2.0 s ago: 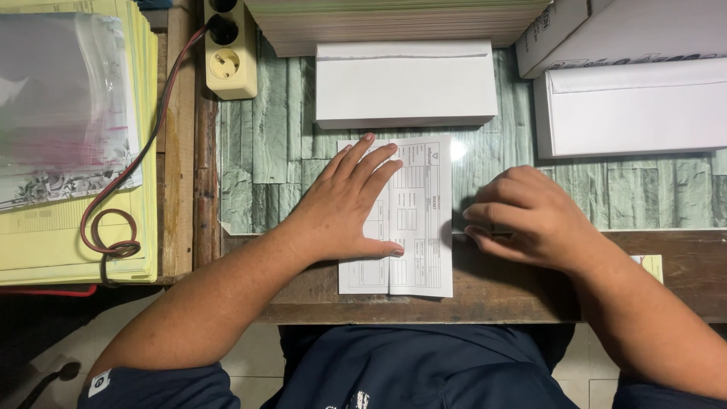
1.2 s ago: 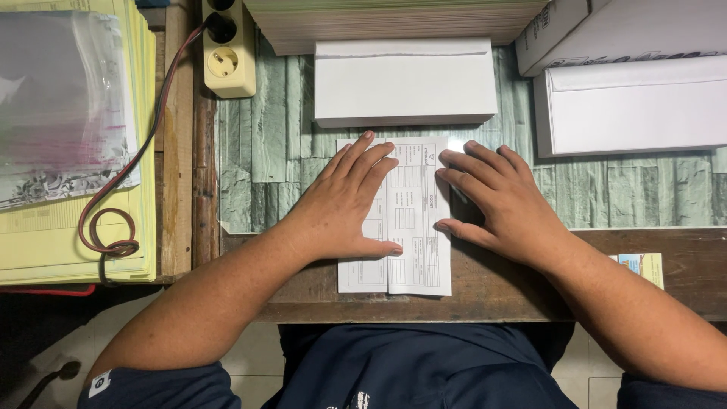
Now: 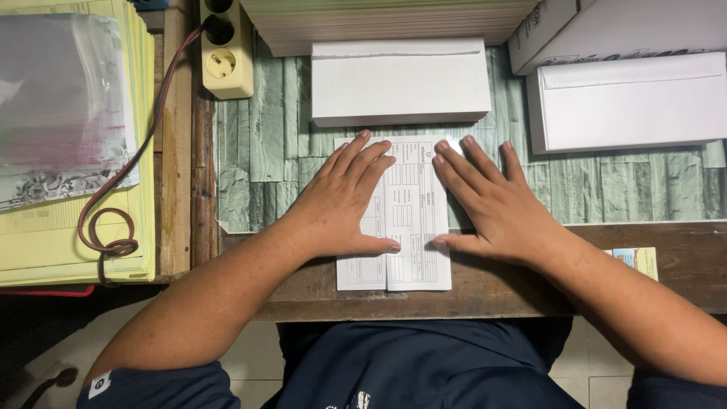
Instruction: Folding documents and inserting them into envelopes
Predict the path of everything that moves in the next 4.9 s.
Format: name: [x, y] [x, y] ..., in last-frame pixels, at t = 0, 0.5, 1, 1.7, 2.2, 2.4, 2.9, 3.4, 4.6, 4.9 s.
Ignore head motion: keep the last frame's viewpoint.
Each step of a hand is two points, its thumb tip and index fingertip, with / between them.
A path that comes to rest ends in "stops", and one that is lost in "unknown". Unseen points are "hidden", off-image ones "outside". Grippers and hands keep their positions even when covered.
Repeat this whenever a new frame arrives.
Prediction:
white printed paper form: [395, 214] [393, 213] [397, 215] [424, 177] [407, 215] [402, 209] [412, 207] [425, 213] [416, 206] [416, 206]
left hand: [396, 251]/[392, 158] [391, 289]/[392, 158] [397, 294]/[407, 157] [403, 247]/[354, 128] [369, 162]/[353, 147] [362, 176]/[347, 156] [384, 187]/[368, 184] [388, 216]/[410, 198] [407, 241]/[409, 185] [405, 238]/[406, 176]
right hand: [435, 246]/[436, 158] [480, 352]/[439, 320] [433, 215]/[435, 142] [459, 213]/[464, 211] [441, 209]/[440, 212] [464, 219]/[435, 214] [438, 222]/[428, 205] [441, 231]/[438, 212] [439, 220]/[431, 189] [439, 221]/[430, 189]

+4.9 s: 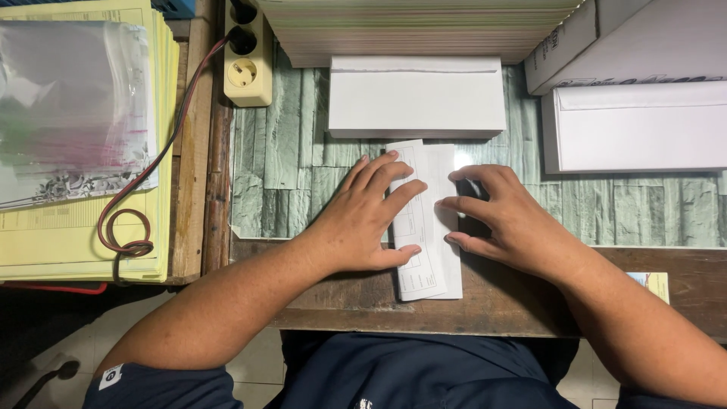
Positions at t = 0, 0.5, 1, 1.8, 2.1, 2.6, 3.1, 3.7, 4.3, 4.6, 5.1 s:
left hand: [415, 252]/[419, 190] [422, 266]/[418, 196] [424, 270]/[426, 194] [425, 265]/[421, 162] [423, 265]/[419, 159] [418, 264]/[411, 159] [408, 299]/[407, 161] [408, 300]/[406, 160] [407, 278]/[404, 159] [405, 233]/[401, 150] [401, 171]/[397, 144]
right hand: [450, 236]/[442, 204] [449, 237]/[441, 202] [450, 235]/[443, 190] [441, 239]/[438, 201] [444, 241]/[440, 203] [444, 241]/[439, 202] [444, 240]/[439, 202] [419, 245]/[397, 212] [431, 314]/[408, 279] [419, 316]/[402, 299] [428, 339]/[405, 304]

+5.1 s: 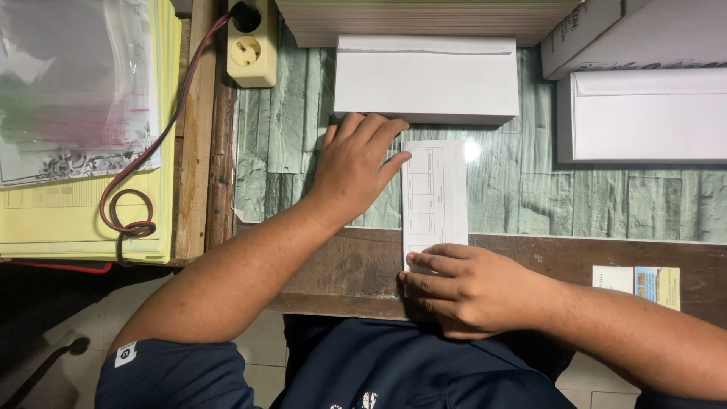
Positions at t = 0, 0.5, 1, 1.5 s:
white printed paper form: [435, 218] [432, 220] [426, 237] [433, 228]
left hand: [409, 157]/[404, 128] [400, 144]/[401, 140] [419, 183]/[420, 157] [429, 207]/[434, 170]
right hand: [430, 327]/[409, 292] [430, 349]/[406, 321] [432, 360]/[422, 339] [464, 339]/[436, 343]

